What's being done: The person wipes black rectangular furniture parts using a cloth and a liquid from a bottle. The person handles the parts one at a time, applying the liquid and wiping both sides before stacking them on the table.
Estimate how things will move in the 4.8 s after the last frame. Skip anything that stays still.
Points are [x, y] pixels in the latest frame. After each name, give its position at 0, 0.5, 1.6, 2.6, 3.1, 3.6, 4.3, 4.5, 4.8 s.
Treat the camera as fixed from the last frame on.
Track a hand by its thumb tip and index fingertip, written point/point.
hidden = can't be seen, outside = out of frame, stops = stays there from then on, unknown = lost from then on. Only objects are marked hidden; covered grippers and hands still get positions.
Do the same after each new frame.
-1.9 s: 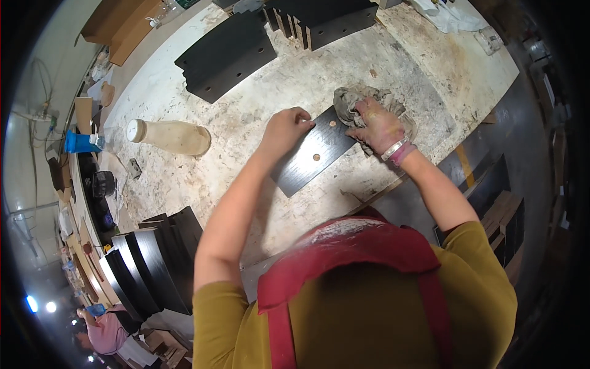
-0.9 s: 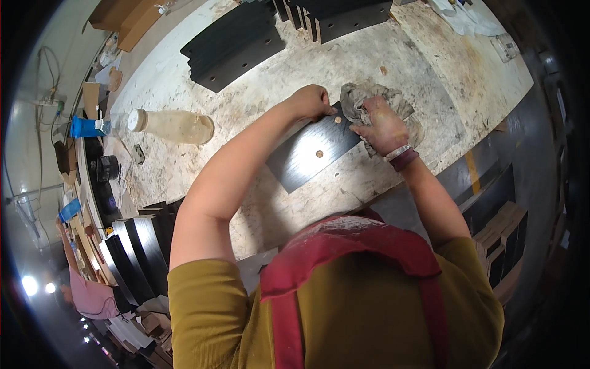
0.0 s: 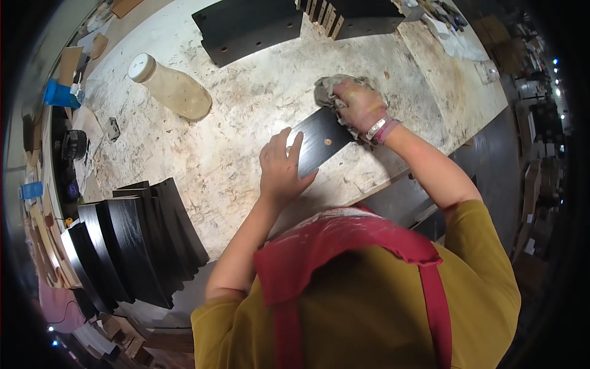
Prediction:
grey wiping cloth: [339, 95] [373, 79] [365, 96] [393, 120] [321, 87] [350, 80] [315, 95] [301, 112] [342, 88]
black rectangular panel with holes: [316, 141] [323, 139] [322, 137] [305, 122] [286, 126] [293, 124] [281, 140] [287, 141] [289, 135]
left hand: [312, 168]/[300, 134] [308, 175]/[291, 135] [297, 179]/[274, 137] [272, 143]/[285, 157] [269, 153]/[273, 155] [270, 153]/[274, 156] [272, 161]/[273, 165] [280, 166]/[281, 170] [266, 170]/[263, 182]
right hand: [345, 96]/[337, 87] [371, 76]/[370, 63] [357, 108]/[352, 106] [399, 111]/[403, 102] [318, 99]/[312, 97] [340, 91]/[337, 83] [319, 115]/[315, 102] [308, 133]/[303, 126] [340, 87]/[338, 73]

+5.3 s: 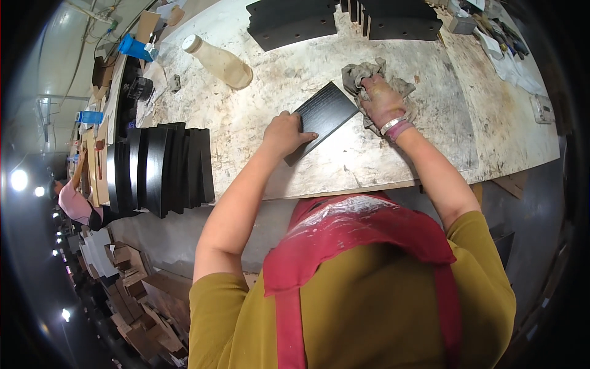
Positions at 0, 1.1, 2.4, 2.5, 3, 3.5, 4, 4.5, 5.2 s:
grey wiping cloth: [369, 87] [372, 87] [394, 80] [396, 80] [395, 77] [396, 75] [386, 82] [387, 96] [417, 107]
black rectangular panel with holes: [316, 120] [320, 114] [133, 159] [128, 169] stops
black rectangular panel with holes: [293, 24] [293, 24] [293, 24] [293, 24] [293, 24] [293, 24] [293, 24] [291, 19] [331, 94]
left hand: [313, 138]/[294, 132] [312, 135]/[289, 100] [141, 173]/[127, 164] [132, 175]/[122, 170] [153, 201]/[151, 200] [157, 198]/[152, 200] [162, 206]/[165, 207] [281, 53]/[266, 28] [298, 87]/[298, 91]
right hand: [362, 99]/[364, 86] [359, 98]/[360, 84] [400, 82]/[399, 71] [401, 82]/[401, 70] [403, 69]/[399, 64] [407, 65]/[401, 62] [389, 84]/[395, 73] [387, 109]/[394, 100] [423, 104]/[429, 99]

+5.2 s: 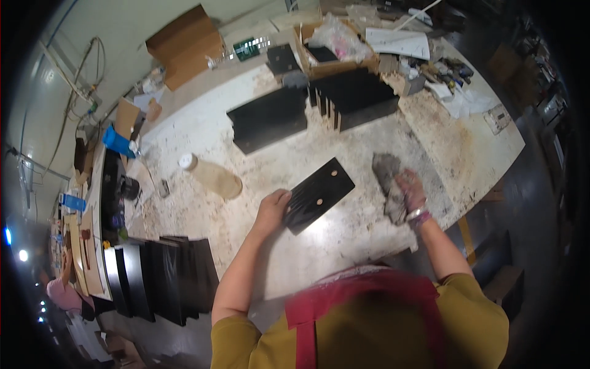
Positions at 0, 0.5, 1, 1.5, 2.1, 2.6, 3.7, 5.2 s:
grey wiping cloth: [389, 183] [297, 205] [320, 173] [317, 179] [359, 168] [316, 185] [390, 180] [335, 213]
plastic bottle with white cap: [213, 177] [213, 177] [213, 177] [213, 177] [213, 177] [213, 177] [213, 177] [268, 177]
black rectangular panel with holes: [316, 195] [319, 204] [308, 214] [308, 213] [315, 212] [308, 226] [310, 219] [310, 219]
left hand: [287, 193]/[287, 196] [304, 238]/[279, 209] [304, 239]/[279, 209] [305, 238]/[279, 208] [303, 241]/[282, 209] [290, 220]/[311, 230] [214, 205]/[214, 208] [265, 190]/[256, 165]
right hand: [394, 180]/[398, 171] [307, 209]/[304, 204] [323, 184]/[321, 180] [321, 191]/[318, 188] [357, 180]/[356, 173] [331, 202]/[329, 191] [405, 173]/[395, 169] [354, 207]/[337, 205]

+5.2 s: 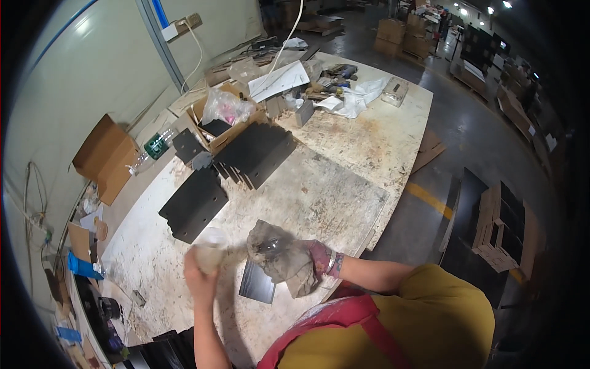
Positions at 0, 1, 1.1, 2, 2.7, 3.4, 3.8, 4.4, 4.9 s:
grey wiping cloth: [281, 256] [258, 271] [262, 254] [282, 236] [247, 272] [298, 226] [290, 215] [251, 244] [253, 253]
plastic bottle with white cap: [209, 255] [170, 262] stops
black rectangular panel with holes: [261, 277] [252, 275] [253, 278] [258, 273] [265, 271] [262, 270] [266, 274] [265, 284] [267, 291]
left hand: [214, 266]/[196, 248] [274, 298]/[237, 286] [275, 298]/[238, 285] [272, 305]/[240, 288] [274, 306]/[241, 290] [247, 292]/[266, 285] [248, 294]/[274, 283] [250, 302]/[274, 291] [258, 306]/[272, 298]
right hand: [294, 243]/[280, 249] [277, 282]/[271, 283] [276, 271]/[271, 272] [296, 239]/[290, 233] [264, 275]/[257, 274] [290, 220]/[286, 207] [282, 219]/[279, 213] [262, 249]/[258, 243] [261, 252]/[256, 247]

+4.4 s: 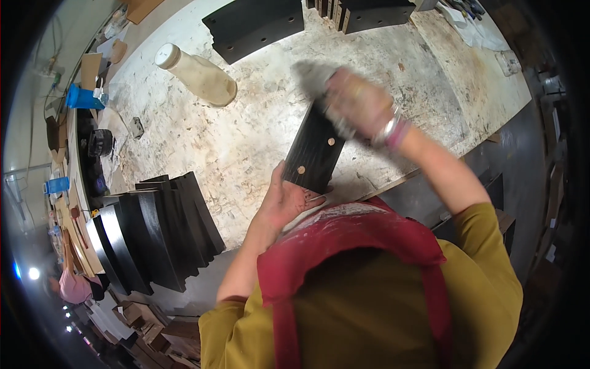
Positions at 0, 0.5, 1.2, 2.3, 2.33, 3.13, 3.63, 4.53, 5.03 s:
grey wiping cloth: [324, 88] [319, 100] [336, 94] [371, 100] [371, 100] [382, 111] [384, 115] [418, 104] [363, 93]
black rectangular panel with holes: [317, 146] [310, 155] [313, 143] [150, 231] [145, 230] stops
black rectangular panel with holes: [257, 29] [257, 29] [257, 29] [257, 29] [257, 29] [259, 17] [260, 6] [350, 120] [345, 129]
left hand: [282, 160]/[316, 160] [288, 169]/[307, 165] [300, 170]/[307, 164] [177, 278]/[145, 265] [182, 280]/[145, 265] [264, 49]/[249, 17] [243, 42]/[243, 26] [324, 155]/[303, 112] [329, 162]/[306, 122]
right hand: [336, 101]/[333, 92] [330, 104]/[325, 95] [323, 95]/[318, 87] [368, 84]/[369, 71] [368, 85]/[369, 71] [385, 113]/[389, 100] [386, 118]/[391, 106] [424, 94]/[426, 84] [350, 102]/[344, 98]

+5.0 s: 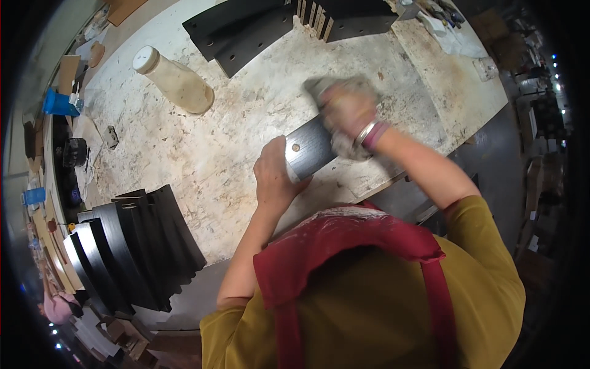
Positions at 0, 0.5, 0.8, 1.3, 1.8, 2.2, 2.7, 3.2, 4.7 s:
grey wiping cloth: [339, 106] [324, 112] [323, 111] [326, 103] [356, 121] [387, 114] [403, 114] [333, 119] [377, 109]
black rectangular panel with holes: [321, 143] [321, 145] [322, 147] [323, 149] [324, 147] [329, 139] [333, 142] [313, 161] [317, 153]
left hand: [305, 177]/[281, 138] [302, 179]/[279, 139] [304, 177]/[282, 137] [307, 178]/[283, 138] [304, 182]/[285, 139] [303, 181]/[287, 141] [316, 178]/[308, 140] [283, 164]/[315, 165] [287, 194]/[279, 152]
right hand: [326, 116]/[320, 111] [317, 121]/[310, 113] [319, 120]/[313, 113] [322, 118]/[315, 113] [349, 138]/[349, 129] [373, 121]/[374, 112] [406, 101]/[409, 90] [337, 128]/[332, 110] [378, 104]/[380, 95]

